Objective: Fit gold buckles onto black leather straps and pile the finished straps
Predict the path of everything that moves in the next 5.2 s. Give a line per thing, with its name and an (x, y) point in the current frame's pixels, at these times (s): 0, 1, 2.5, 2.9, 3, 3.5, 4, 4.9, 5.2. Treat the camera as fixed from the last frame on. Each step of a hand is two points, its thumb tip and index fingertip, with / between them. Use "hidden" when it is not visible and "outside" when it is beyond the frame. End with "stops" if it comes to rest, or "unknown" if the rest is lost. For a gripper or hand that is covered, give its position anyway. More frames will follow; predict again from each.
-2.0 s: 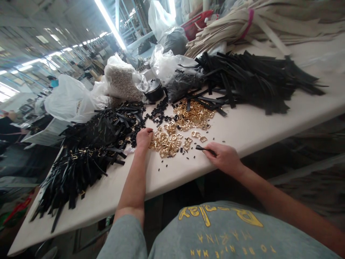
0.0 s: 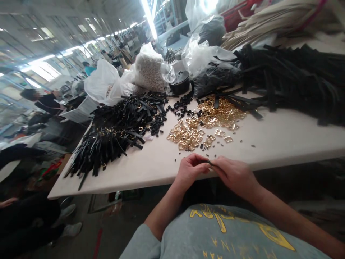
black leather strap: (212, 166) (216, 168) (231, 159) (242, 143) (243, 143) (239, 143) (238, 144) (213, 157) (209, 157)
gold buckle: hidden hidden hidden hidden hidden hidden (178, 133) (195, 149) (200, 152)
small black keeper loop: (209, 165) (211, 167) (224, 156) (234, 140) (234, 139) (231, 141) (231, 141) hidden hidden
left hand: (210, 164)/(205, 161) (211, 168)/(208, 169) (223, 154)/(218, 144) (180, 135)/(178, 131) (178, 135)/(176, 131) (185, 141)/(186, 138) (178, 135)/(179, 132) (193, 146)/(189, 146) (198, 152)/(194, 151)
right hand: (214, 165)/(211, 167) (214, 170)/(218, 174) (226, 157)/(227, 159) (238, 142)/(237, 144) (237, 142)/(237, 145) (235, 144)/(235, 145) (235, 144)/(234, 146) (206, 158)/(207, 160) (206, 158)/(207, 161)

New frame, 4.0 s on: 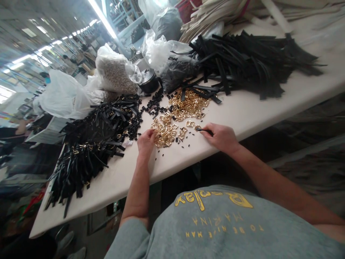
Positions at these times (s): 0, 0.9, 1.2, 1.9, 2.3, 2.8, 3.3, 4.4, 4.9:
black leather strap: (205, 130) (182, 149) (177, 150) (187, 148) (188, 149) (187, 152) (187, 155) (191, 154) (189, 152)
gold buckle: (155, 132) (166, 145) (169, 147) (176, 150) (178, 149) (178, 151) (178, 154) (183, 154) (183, 151)
left hand: (155, 133)/(155, 130) (162, 143)/(161, 143) (166, 148)/(165, 147) (174, 148)/(172, 147) (175, 146)/(177, 145) (176, 148)/(177, 144) (178, 148)/(178, 145) (182, 149)/(180, 150) (183, 152)/(179, 150)
right hand: (202, 131)/(203, 132) (175, 152)/(178, 152) (174, 152)/(177, 154) (181, 150)/(181, 149) (182, 151)/(180, 150) (182, 155)/(179, 152) (184, 158)/(183, 160) (182, 155)/(190, 159) (184, 154)/(187, 159)

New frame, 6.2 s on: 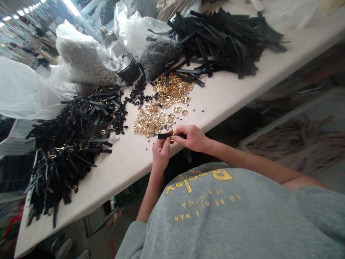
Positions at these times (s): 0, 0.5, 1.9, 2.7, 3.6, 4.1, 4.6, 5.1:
black leather strap: (169, 136) (172, 138) (167, 109) hidden (157, 120) (162, 123) (168, 119) (173, 114)
small black keeper loop: hidden hidden (169, 118) hidden (164, 125) hidden hidden hidden
small black keeper loop: hidden hidden hidden (126, 129) (162, 132) (167, 132) stops
left hand: (171, 137)/(172, 132) (170, 140)/(170, 134) (175, 130)/(175, 133) (128, 130)/(128, 126) (164, 134)/(161, 132) (169, 134)/(167, 132) (167, 133)/(166, 131) (169, 132)/(168, 130)
right hand: (173, 137)/(178, 140) (173, 139)/(180, 142) (168, 128)/(166, 129) unknown

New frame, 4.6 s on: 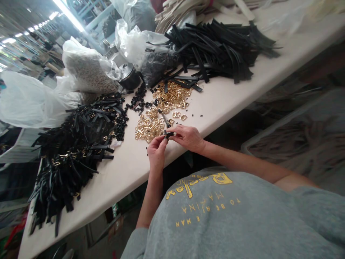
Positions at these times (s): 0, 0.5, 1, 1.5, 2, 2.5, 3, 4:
black leather strap: (167, 125) (172, 120) (172, 121) (173, 117) (172, 117) (174, 117) (174, 117) (172, 119)
left hand: (167, 139)/(166, 137) (169, 138)/(168, 136) (170, 136)/(169, 135) (169, 133)/(167, 132) (169, 131)/(168, 132) (169, 132)/(166, 134) (170, 132)/(166, 137) (172, 135)/(168, 133)
right hand: (170, 137)/(167, 131) (172, 137)/(169, 127) (173, 135)/(171, 131) (175, 133)/(174, 132) (175, 133)/(175, 133) (176, 131)/(175, 131) (176, 131)/(175, 130) (176, 134)/(175, 133)

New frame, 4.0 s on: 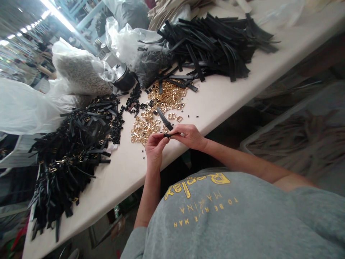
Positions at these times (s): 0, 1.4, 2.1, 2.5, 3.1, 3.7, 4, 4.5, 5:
black leather strap: (166, 122) (162, 123) (164, 126) (164, 128) (155, 130) (147, 129) (143, 129) (154, 134) (150, 135)
gold buckle: hidden (170, 139) (172, 139) (173, 139) (169, 142) (163, 137) (161, 136) (166, 140) (167, 139)
left hand: (167, 138)/(162, 136) (168, 138)/(167, 135) (171, 137)/(166, 135) (166, 136)/(166, 134) (161, 136)/(164, 135) (159, 139)/(161, 135) (159, 139)/(161, 135) (159, 140)/(149, 134) (149, 140)/(148, 139)
right hand: (170, 137)/(170, 136) (170, 139)/(169, 139) (173, 134)/(164, 124) (173, 135)/(163, 126) (170, 139)/(159, 131) (163, 142)/(159, 139) (163, 142)/(160, 143) (164, 141)/(165, 143) (164, 140)/(166, 143)

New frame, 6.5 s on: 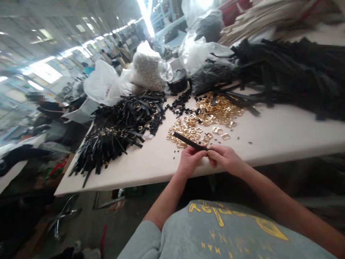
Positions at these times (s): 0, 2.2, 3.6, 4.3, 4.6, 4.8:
left hand: (206, 151)/(205, 146) (138, 123)/(137, 121) (137, 132)/(136, 127) (139, 131)/(137, 127) (138, 128)/(138, 125) (141, 128)/(140, 125)
right hand: (206, 151)/(210, 160) (225, 99)/(222, 104) (221, 102)/(219, 105) (221, 100)/(221, 104) (221, 101)/(222, 103) (222, 101)/(224, 103)

